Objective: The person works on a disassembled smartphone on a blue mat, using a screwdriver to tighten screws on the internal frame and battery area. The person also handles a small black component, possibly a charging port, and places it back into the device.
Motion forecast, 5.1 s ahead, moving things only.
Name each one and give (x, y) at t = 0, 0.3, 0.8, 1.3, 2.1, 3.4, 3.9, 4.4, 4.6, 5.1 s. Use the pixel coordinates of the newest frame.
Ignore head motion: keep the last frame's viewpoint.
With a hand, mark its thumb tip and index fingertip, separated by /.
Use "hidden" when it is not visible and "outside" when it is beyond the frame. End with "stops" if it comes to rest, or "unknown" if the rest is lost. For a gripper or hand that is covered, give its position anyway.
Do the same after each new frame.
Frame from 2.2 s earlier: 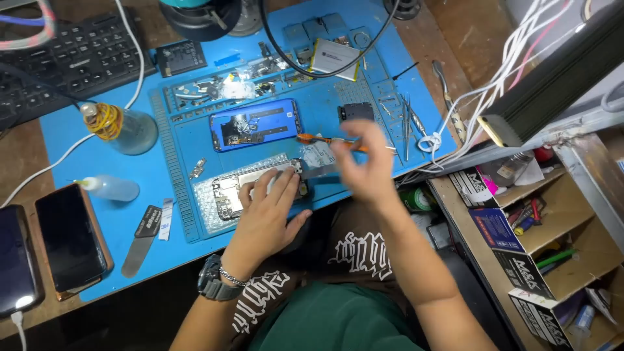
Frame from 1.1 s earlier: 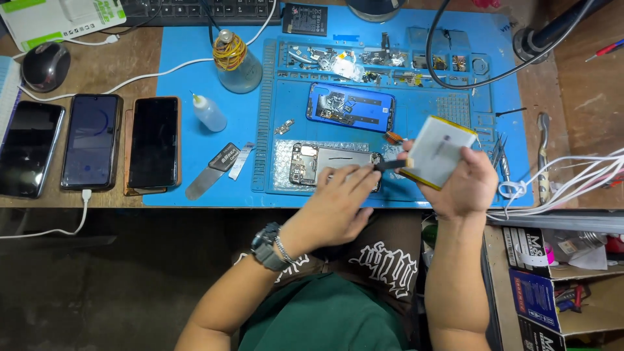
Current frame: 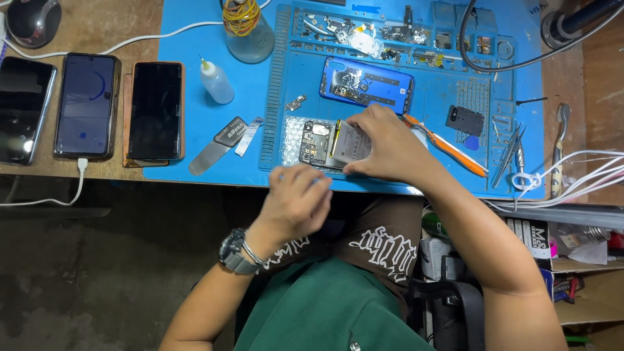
left hand: (328, 193)/(329, 183) (319, 172)/(323, 154) (322, 174)/(328, 156) (321, 177)/(334, 156) (321, 177)/(338, 156) (322, 179)/(333, 153) (321, 178)/(333, 153) (320, 176)/(330, 155) (319, 176)/(333, 154) (321, 175)/(327, 154)
right hand: (344, 175)/(350, 124) (345, 178)/(351, 127) (344, 178)/(351, 130) (356, 179)/(348, 155) (357, 184)/(354, 151) (357, 157)/(331, 137) (358, 154)/(328, 137) (406, 193)/(407, 204) (399, 165)/(394, 157) (352, 163)/(339, 152)

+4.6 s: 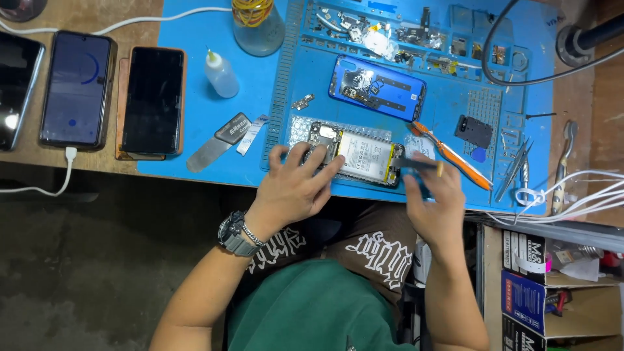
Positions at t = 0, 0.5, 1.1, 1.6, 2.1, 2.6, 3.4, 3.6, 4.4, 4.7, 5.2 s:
left hand: (326, 180)/(341, 159) (328, 180)/(335, 158) (327, 178)/(332, 159) (326, 178)/(330, 159) (326, 178)/(331, 159) (326, 178)/(329, 161) (326, 177)/(329, 159) (326, 178)/(330, 160) (325, 178)/(328, 160) stops
right hand: (409, 173)/(404, 165) (360, 168)/(347, 156) (349, 168)/(333, 148) (349, 166)/(336, 150) (341, 162)/(339, 157) (355, 163)/(333, 150) (345, 162)/(339, 155) (349, 160)/(337, 151) (345, 159)/(331, 149) (344, 161)/(333, 153) (349, 156)/(335, 150)

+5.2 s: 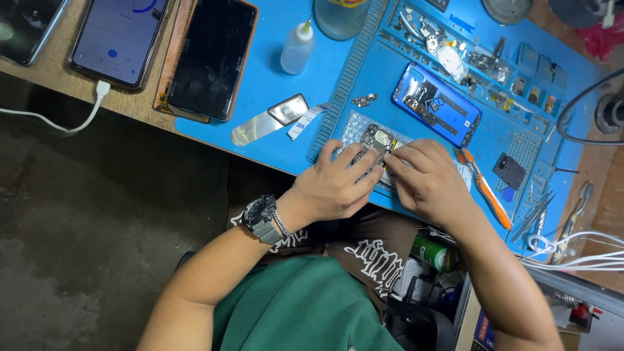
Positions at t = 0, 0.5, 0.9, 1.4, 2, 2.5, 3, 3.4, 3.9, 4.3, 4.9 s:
small charging port board: (365, 99) (365, 99) (365, 99) (365, 99) (401, 151) (425, 186) (431, 183) (427, 188) (424, 188) stops
orange toothbrush: (487, 189) (487, 189) (487, 189) (508, 188) (498, 205) stops
left hand: (371, 185)/(377, 170) (373, 186)/(379, 167) (384, 190)/(388, 162) (389, 156)/(389, 142) (437, 184)/(437, 190) (436, 199)/(444, 187) (433, 197)/(441, 183) (432, 197)/(443, 183) (431, 198)/(441, 183) (429, 197)/(442, 182) (425, 196)/(439, 182)
right hand: (399, 169)/(386, 159) (389, 173)/(383, 159) (478, 188)/(476, 164) (494, 189)/(497, 180) (466, 207)/(475, 200) (452, 199)/(456, 194) (461, 198)/(465, 196) (449, 205)/(445, 197) (445, 203)/(446, 189) (445, 195)/(448, 183) (447, 198)/(447, 181)

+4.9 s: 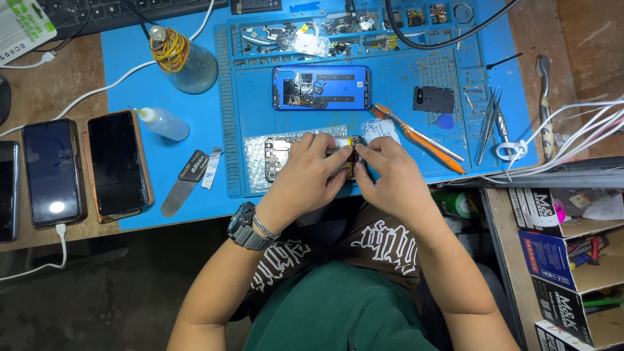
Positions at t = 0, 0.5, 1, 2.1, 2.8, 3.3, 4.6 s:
left hand: (344, 171)/(351, 151) (344, 171)/(349, 151) (345, 170)/(350, 151) (346, 170)/(350, 150) (349, 170)/(354, 150) (352, 170)/(358, 148) (353, 182)/(358, 150)
right hand: (361, 162)/(354, 147) (362, 168)/(356, 155) (363, 165)/(358, 156) (362, 166)/(355, 151) (360, 167)/(356, 158) (361, 166)/(360, 160) (360, 166)/(361, 161)

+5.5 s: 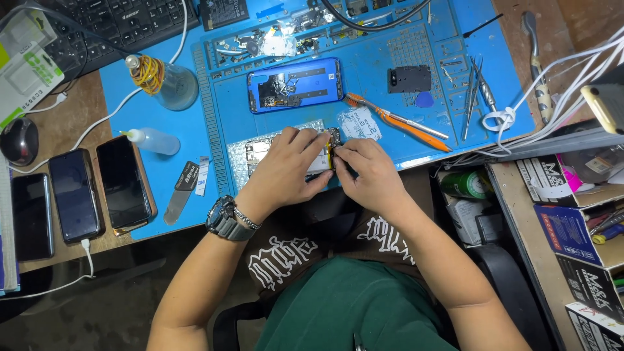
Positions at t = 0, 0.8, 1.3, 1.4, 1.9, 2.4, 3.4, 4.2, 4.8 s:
white phone battery with yellow edges: (306, 156) (306, 156) (306, 156) (306, 156) (306, 156) (306, 156) (291, 141) (337, 255) (328, 254)
opened smartphone chassis: (293, 157) (292, 157) (293, 157) (293, 158) (294, 157) (293, 157) (282, 146) (331, 259) (322, 253)
small charging port board: (334, 149) (336, 147) (334, 148) (335, 149) (334, 150) (335, 149) (315, 116) (321, 218) (313, 218)
left hand: (331, 172)/(330, 139) (330, 173)/(329, 139) (328, 174)/(325, 139) (329, 174)/(325, 138) (328, 175)/(325, 136) (329, 174)/(332, 141) (299, 130)/(305, 98) (300, 221)/(302, 205) (288, 226)/(297, 221)
right hand: (335, 157)/(335, 151) (344, 127)/(339, 123) (339, 132)/(333, 132) (338, 132)/(333, 132) (345, 137)/(333, 135) (340, 134)/(333, 132) (320, 130)/(326, 137) (326, 225)/(327, 220) (314, 224)/(314, 221)

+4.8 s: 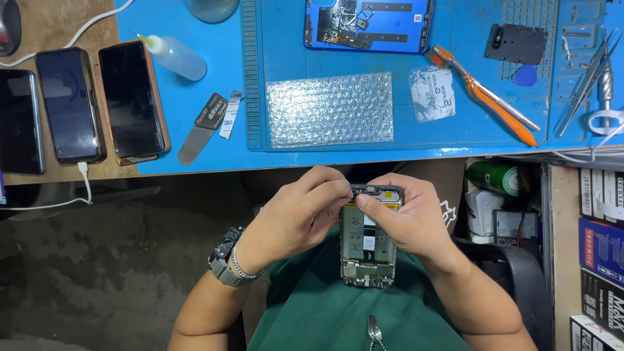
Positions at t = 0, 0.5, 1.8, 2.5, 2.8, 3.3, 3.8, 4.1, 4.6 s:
small charging port board: (366, 193) (368, 194) (364, 199) (365, 198) (363, 196) (362, 201) (363, 207) stops
left hand: (339, 199)/(353, 196) (349, 201)/(351, 198) (338, 203)/(348, 200) (337, 209)/(342, 195) (339, 206)/(340, 196) (342, 210)/(341, 200) (344, 208)/(341, 202) (344, 215)/(344, 206) (344, 217)/(344, 208)
right hand: (360, 199)/(360, 194) (359, 198)/(360, 192) (357, 203)/(357, 195) (355, 203)/(358, 199) (353, 201)/(358, 199) (353, 207)/(356, 203) (353, 211)/(358, 207) (355, 213)/(360, 210) (355, 217)/(360, 211)

